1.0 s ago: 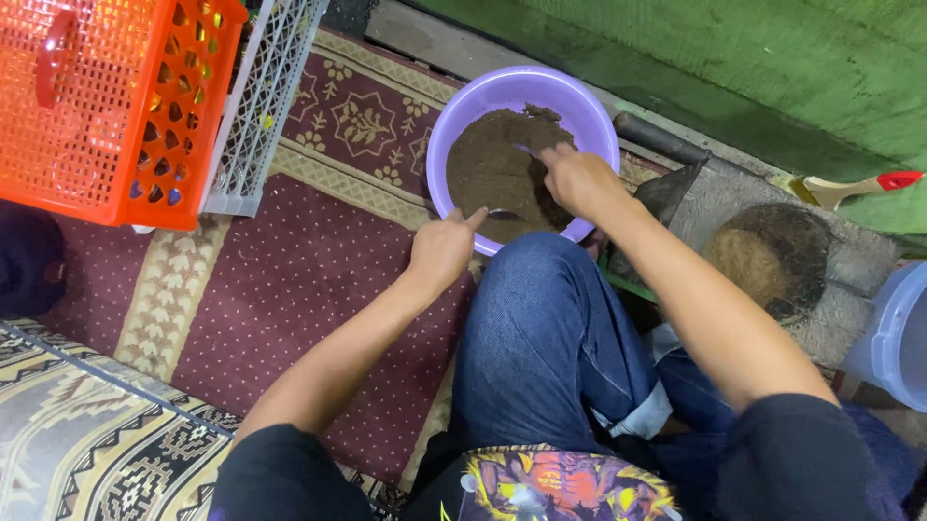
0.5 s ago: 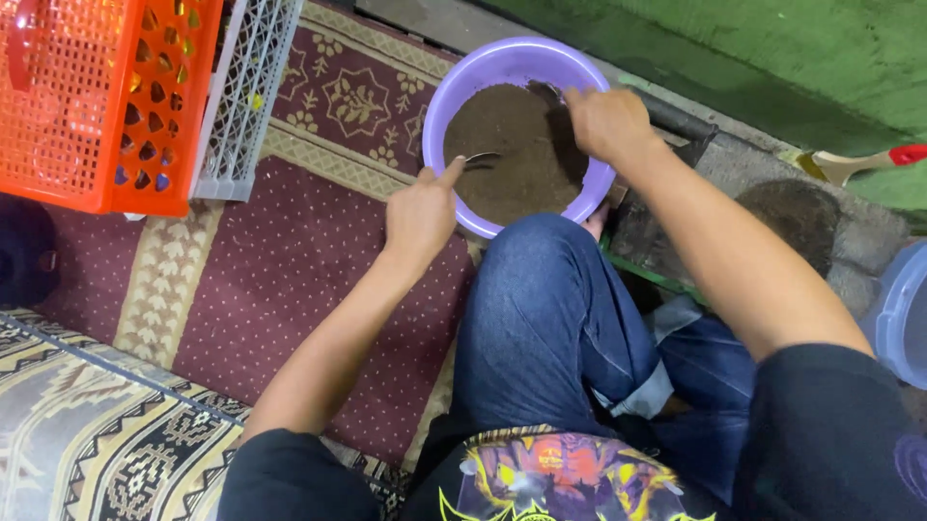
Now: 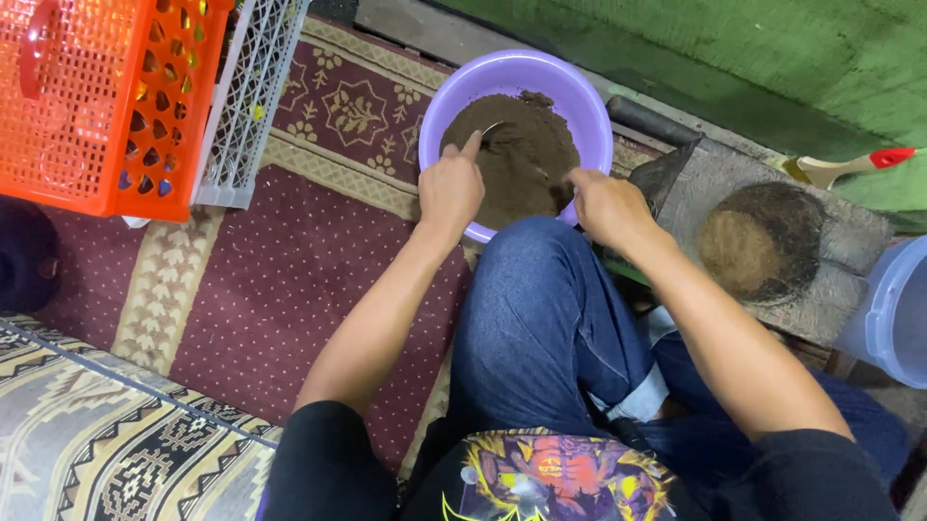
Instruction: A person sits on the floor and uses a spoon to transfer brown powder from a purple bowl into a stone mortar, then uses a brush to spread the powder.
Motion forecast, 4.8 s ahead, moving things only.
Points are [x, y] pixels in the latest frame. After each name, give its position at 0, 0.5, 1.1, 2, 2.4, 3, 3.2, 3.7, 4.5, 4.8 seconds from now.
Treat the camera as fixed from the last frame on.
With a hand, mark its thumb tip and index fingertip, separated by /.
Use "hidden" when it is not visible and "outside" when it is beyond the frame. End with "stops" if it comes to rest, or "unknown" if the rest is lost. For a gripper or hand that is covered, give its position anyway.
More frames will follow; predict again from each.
metal spoon: [488, 132] [461, 124] [499, 171] [437, 144] [486, 203] [501, 189] [495, 130] [458, 153] [476, 162] [464, 157]
metal spoon: [552, 178] [497, 130] [572, 152] [479, 161] [525, 101] [560, 179] [546, 192] [548, 181] [543, 144] [557, 166]
left hand: [470, 169]/[479, 138] [426, 158]/[442, 131] [473, 192]/[491, 173] [413, 180]/[426, 146] [450, 229]/[473, 200] [473, 210]/[488, 190] [467, 162]/[482, 132] [429, 182]/[444, 154] [456, 192]/[464, 167] [443, 191]/[453, 159]
right hand: [582, 192]/[573, 184] [524, 144]/[504, 139] [592, 176]/[586, 174] [521, 173]/[496, 169] [568, 115]/[540, 97] [606, 201]/[580, 186] [588, 211]/[562, 197] [586, 198]/[563, 188] [582, 163]/[570, 152] [592, 181]/[574, 169]

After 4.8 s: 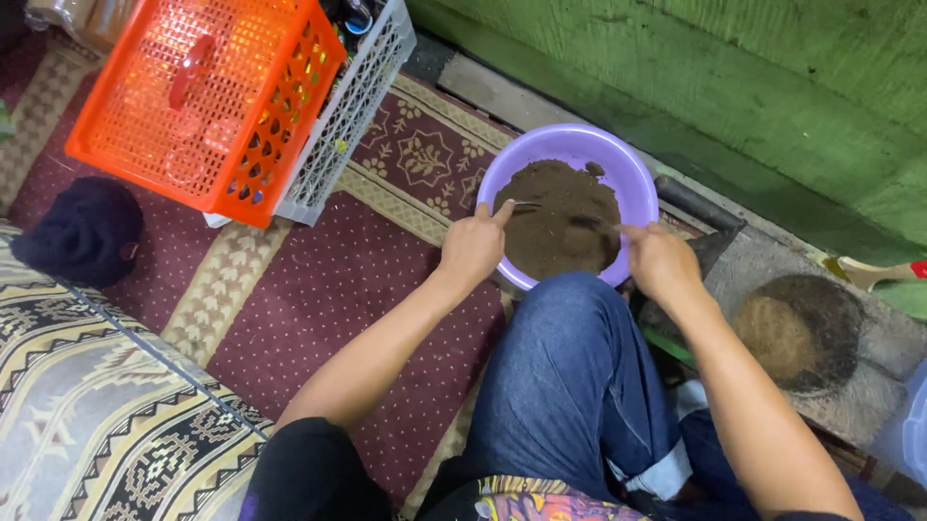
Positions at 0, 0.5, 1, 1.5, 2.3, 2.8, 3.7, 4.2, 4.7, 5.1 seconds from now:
metal spoon: [520, 205] [529, 199] [532, 237] [503, 202] [547, 214] [545, 214] [528, 203] [525, 198] [532, 202] [511, 216]
metal spoon: [604, 226] [584, 229] [567, 193] [610, 210] [584, 229] [589, 204] [598, 213] [622, 228] [599, 182] [621, 200]
left hand: [496, 232]/[509, 205] [508, 218]/[519, 201] [505, 252]/[520, 237] [481, 218]/[483, 212] [515, 239]/[533, 215] [518, 232]/[530, 224] [501, 221]/[515, 204] [493, 221]/[509, 200] [510, 228]/[524, 207] [496, 239]/[503, 226]
right hand: [636, 244]/[619, 231] [619, 245]/[598, 238] [591, 207]/[575, 198] [625, 233]/[620, 236] [610, 245]/[600, 239] [611, 229]/[598, 215] [639, 232]/[625, 224] [660, 241]/[648, 229] [631, 201]/[626, 191] [648, 233]/[645, 214]

